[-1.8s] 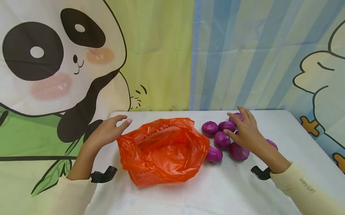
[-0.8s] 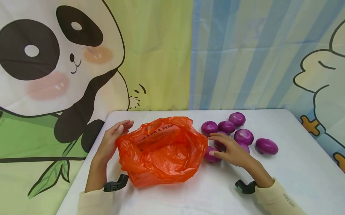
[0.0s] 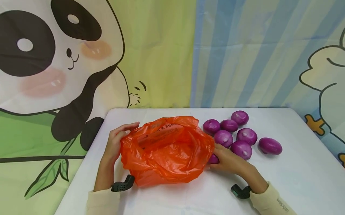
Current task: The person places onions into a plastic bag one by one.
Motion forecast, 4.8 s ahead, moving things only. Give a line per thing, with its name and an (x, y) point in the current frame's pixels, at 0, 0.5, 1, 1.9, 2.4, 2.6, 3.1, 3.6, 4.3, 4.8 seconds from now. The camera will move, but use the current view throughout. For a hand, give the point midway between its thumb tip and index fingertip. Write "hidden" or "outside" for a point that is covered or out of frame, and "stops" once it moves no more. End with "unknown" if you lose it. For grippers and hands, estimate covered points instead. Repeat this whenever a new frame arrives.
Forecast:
red plastic bag: (167, 151) (170, 152) (169, 152) (170, 152) (171, 153) (172, 153) (171, 155) (170, 159) (170, 163) (168, 164)
purple onion: (214, 158) (217, 158) (222, 146) (228, 138) (220, 130) (214, 127) (183, 126) (168, 139) (166, 150) (166, 152)
left hand: (129, 129) (131, 129) (132, 128) (134, 130) (135, 129) (135, 130) (136, 131) (138, 132) stops
right hand: (202, 158) (204, 155) (213, 148) (220, 137) (212, 129) (204, 125) (172, 127) (158, 141) (158, 154) (158, 154)

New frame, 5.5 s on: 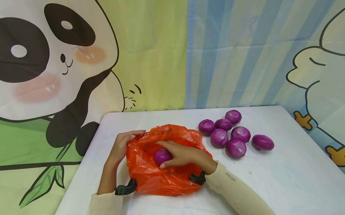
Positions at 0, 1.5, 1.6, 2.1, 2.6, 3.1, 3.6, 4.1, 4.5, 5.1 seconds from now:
purple onion: (236, 148) (236, 148) (236, 148) (236, 148) (236, 148) (236, 148) (240, 149) (239, 149) (239, 148) (242, 146)
right hand: (157, 155) (204, 143) (205, 144) (218, 146) (232, 144) (238, 143) (232, 149) (232, 149) (234, 148) (236, 144)

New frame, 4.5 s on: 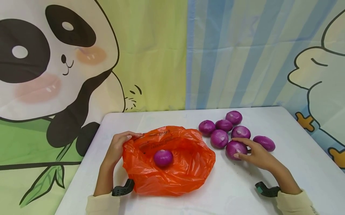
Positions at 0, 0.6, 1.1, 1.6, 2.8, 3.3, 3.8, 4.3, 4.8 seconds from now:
purple onion: (237, 149) (239, 146) (234, 137) (226, 130) (186, 137) (175, 142) (167, 145) (158, 156) (160, 157)
right hand: (234, 149) (236, 145) (231, 135) (225, 129) (186, 136) (174, 140) (164, 142) (155, 154) (156, 155)

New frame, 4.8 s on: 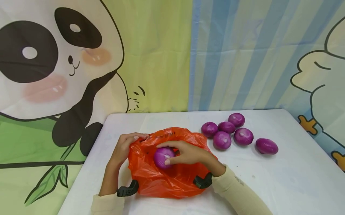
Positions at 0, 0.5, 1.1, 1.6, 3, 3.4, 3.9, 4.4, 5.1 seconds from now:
purple onion: (164, 158) (168, 158) (164, 160) (164, 168) stops
right hand: (160, 156) (166, 156) (161, 157) (163, 156) (193, 132) (207, 133) (220, 132) (222, 132) (217, 136)

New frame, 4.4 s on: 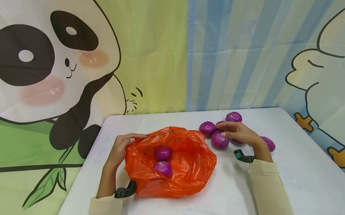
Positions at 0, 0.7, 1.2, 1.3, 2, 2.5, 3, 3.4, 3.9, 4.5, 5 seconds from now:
purple onion: (220, 140) (217, 142) (217, 142) (217, 142) (217, 141) (215, 134) (213, 126) (201, 132) (188, 146) (179, 160) (180, 157)
right hand: (220, 131) (215, 135) (212, 140) (212, 141) (212, 139) (213, 133) (210, 125) (199, 131) (184, 145) (175, 160) (175, 158)

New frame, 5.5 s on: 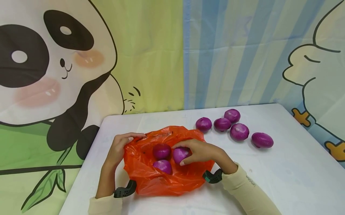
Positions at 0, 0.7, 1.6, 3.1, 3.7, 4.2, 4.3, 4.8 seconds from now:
right hand: (175, 157) (177, 158) (176, 154) (202, 121) (203, 118) (202, 122) stops

